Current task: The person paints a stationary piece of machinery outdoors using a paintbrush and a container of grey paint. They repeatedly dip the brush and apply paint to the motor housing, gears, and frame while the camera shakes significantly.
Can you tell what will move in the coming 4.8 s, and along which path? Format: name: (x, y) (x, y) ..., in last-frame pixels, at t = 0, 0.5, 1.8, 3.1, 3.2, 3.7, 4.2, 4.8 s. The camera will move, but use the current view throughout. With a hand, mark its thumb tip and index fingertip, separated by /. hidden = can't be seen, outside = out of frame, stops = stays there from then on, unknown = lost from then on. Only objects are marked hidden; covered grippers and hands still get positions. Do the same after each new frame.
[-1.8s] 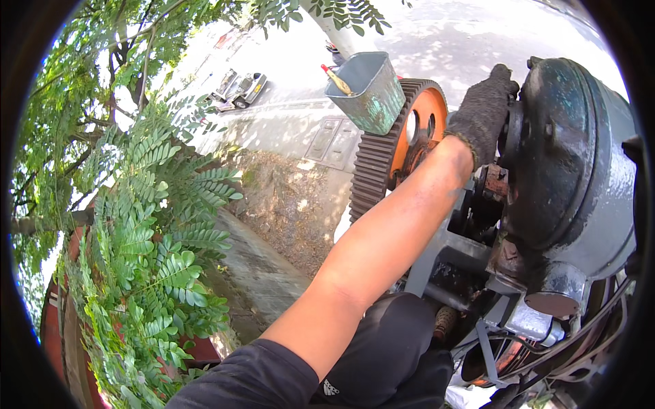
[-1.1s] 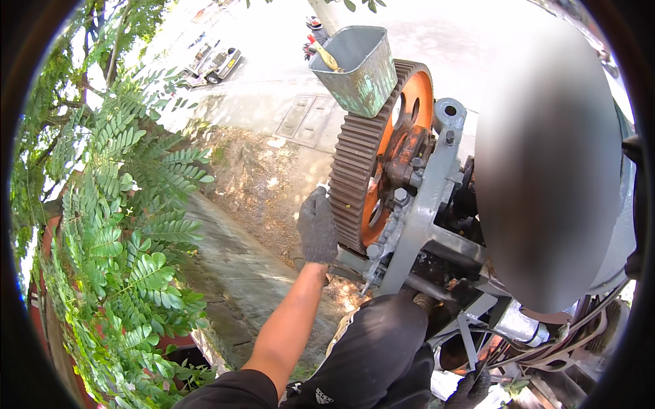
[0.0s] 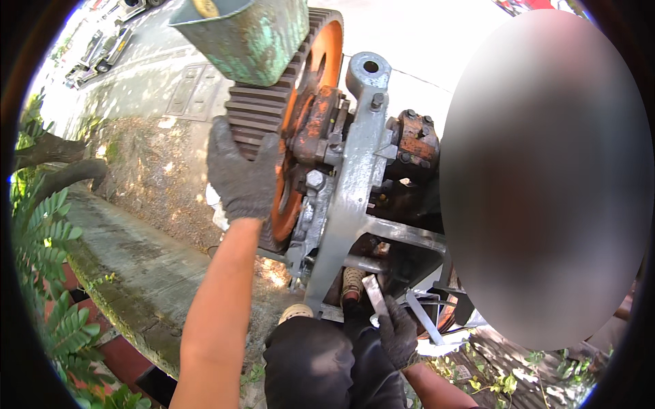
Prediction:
flat metal strip: (376, 297) (375, 309) (378, 274) (363, 167) stops
left hand: (273, 137)/(221, 120) (252, 151)/(210, 130) (272, 137)/(223, 119) (276, 133)/(224, 117) (275, 133)/(224, 118) (273, 130)/(224, 114) (278, 129)/(249, 123) (268, 134)/(231, 122)
right hand: (384, 315)/(389, 298) (385, 328)/(386, 314) (372, 297)/(390, 269) (378, 248)/(394, 223) (386, 272)/(396, 247) (393, 211)/(404, 189) (392, 200)/(402, 190) (387, 203)/(392, 196)

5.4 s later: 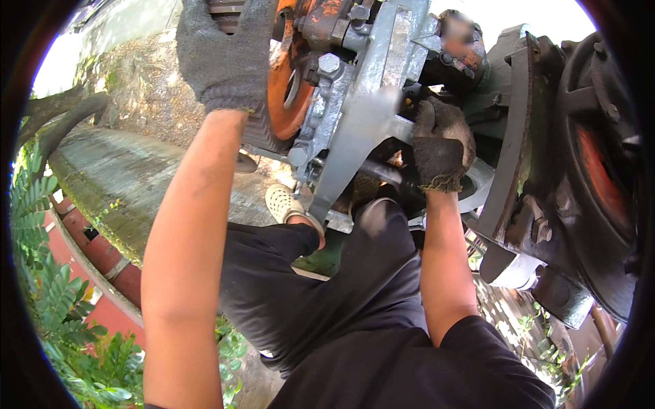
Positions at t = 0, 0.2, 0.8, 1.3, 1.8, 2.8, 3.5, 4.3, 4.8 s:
left hand: (253, 7)/outside (257, 1)/outside (246, 2)/outside outside outside (303, 21)/outside (311, 16)/outside (307, 1)/outside (305, 8)/outside
right hand: (426, 105)/(422, 100) (428, 105)/(422, 105) (429, 103)/(431, 113) (431, 98)/(436, 105) (436, 99)/(442, 104) (410, 122)/(429, 96) unknown

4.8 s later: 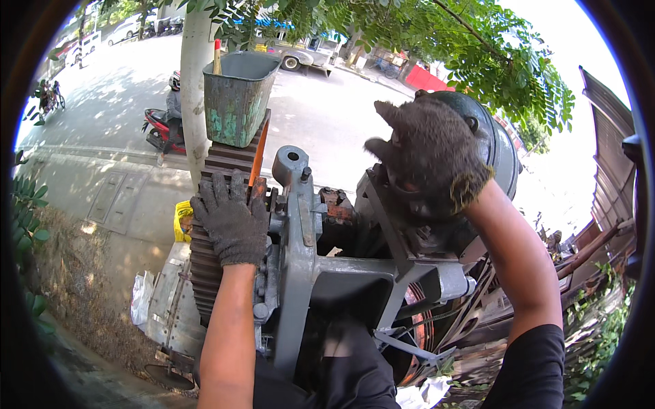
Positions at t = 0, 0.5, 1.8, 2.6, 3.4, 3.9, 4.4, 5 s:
left hand: (257, 195)/(237, 173) (258, 198)/(238, 172) (259, 199)/(239, 171) (251, 199)/(227, 171) (259, 201)/(233, 170) (262, 190)/(236, 170) (261, 191)/(236, 171) (241, 200)/(219, 171)
right hand: (380, 158)/(387, 123) (369, 149)/(372, 124) (391, 231)/(379, 205) (337, 356)/(336, 334) (333, 343)/(334, 323) (333, 340)/(333, 323) (331, 340)/(330, 323) (318, 341)/(320, 326)

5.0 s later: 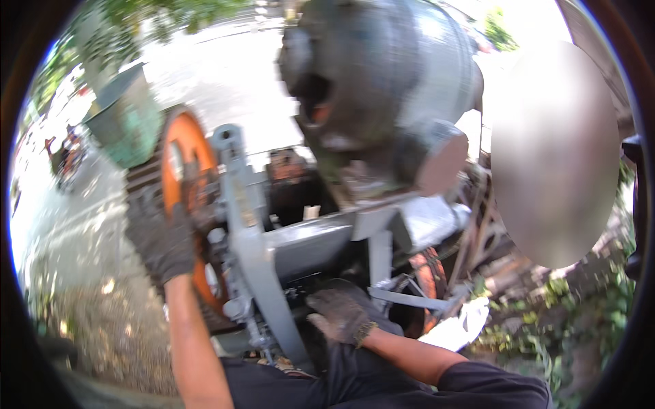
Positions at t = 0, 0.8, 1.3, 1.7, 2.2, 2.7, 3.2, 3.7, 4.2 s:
grey-green plastic paint container: (127, 119) (127, 119) (127, 119) (124, 114) (124, 116) (132, 158) (287, 254) (307, 293) (294, 283)
wooden paintbrush with red tip: (90, 104) (90, 104) (90, 104) (94, 107) (94, 106) (94, 147) (240, 240) (262, 265) (261, 291)
left hand: (174, 208)/(145, 192) (168, 203)/(142, 192) (146, 188)/(102, 206) (146, 121)/(83, 142) (146, 119)/(85, 140) (153, 181)/(87, 180) (301, 298)/(237, 243) (330, 317)/(274, 250) (316, 323)/(256, 253)
right hand: (311, 318)/(311, 299) (309, 320)/(307, 303) (322, 308)/(319, 298) (320, 309)/(318, 299) (319, 308)/(317, 300) (318, 309)/(316, 298) (372, 303)/(357, 279) (296, 262)/(270, 214) (293, 293)/(278, 257)

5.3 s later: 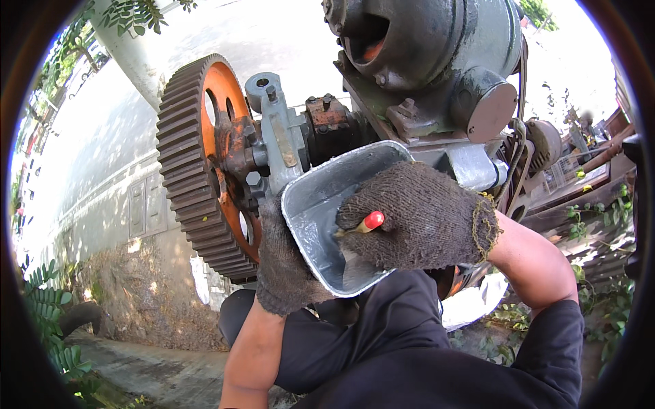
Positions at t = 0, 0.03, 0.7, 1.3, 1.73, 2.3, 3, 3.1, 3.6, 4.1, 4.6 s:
wooden paintbrush with red tip: (357, 227) (353, 227) (362, 215) (366, 219) (380, 221) (374, 222) (365, 216) (366, 219) (369, 214) (358, 208) (362, 205)
left hand: (359, 267)/(321, 187) (362, 268)/(322, 187) (364, 274)/(317, 184) (356, 256)/(318, 187) (321, 245)/(310, 191) (284, 218)/(322, 185) (354, 263)/(331, 199) (356, 263)/(330, 197) (331, 267)/(335, 188) (363, 259)/(326, 189) (361, 256)/(325, 186)
right hand: (358, 244)/(352, 223) (357, 243)/(350, 221) (364, 239)/(353, 212) (355, 241)/(349, 222) (363, 242)/(358, 217) (360, 243)/(351, 219) (349, 245)/(341, 216) (352, 246)/(346, 217) (354, 230)/(358, 210) (349, 227)/(353, 208) (349, 232)/(348, 212)

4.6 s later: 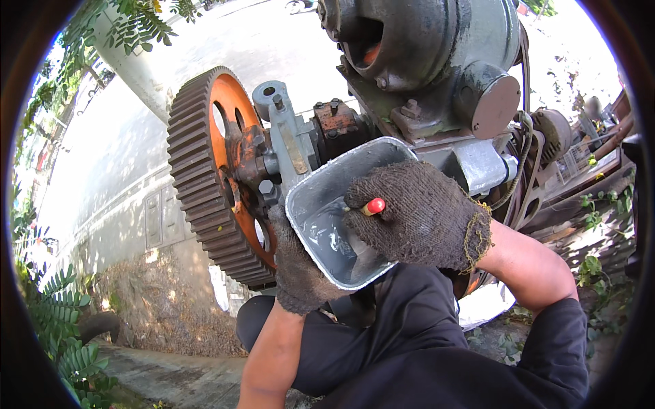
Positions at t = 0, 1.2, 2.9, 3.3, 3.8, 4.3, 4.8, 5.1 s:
grey-green plastic paint container: (349, 213) (355, 215) (365, 219) (375, 224) (371, 226) (359, 233) (334, 166) (355, 78)
wooden paintbrush with red tip: (366, 211) (381, 199) (451, 189) (459, 202) (438, 216) (420, 214) (480, 42) outside
left hand: (373, 259)/(334, 192) (371, 257)/(340, 194) (369, 256)/(319, 192) (375, 252)/(325, 199) (367, 285)/(302, 211) (380, 327)/(302, 224) (377, 276)/(243, 164) (431, 212)/(202, 75)
right hand: (358, 237)/(357, 217) (375, 217)/(375, 197) (462, 197)/(456, 170) (498, 213)/(485, 196) (464, 206)/(455, 197) (452, 201)/(432, 200) (506, 30)/(477, 40) outside

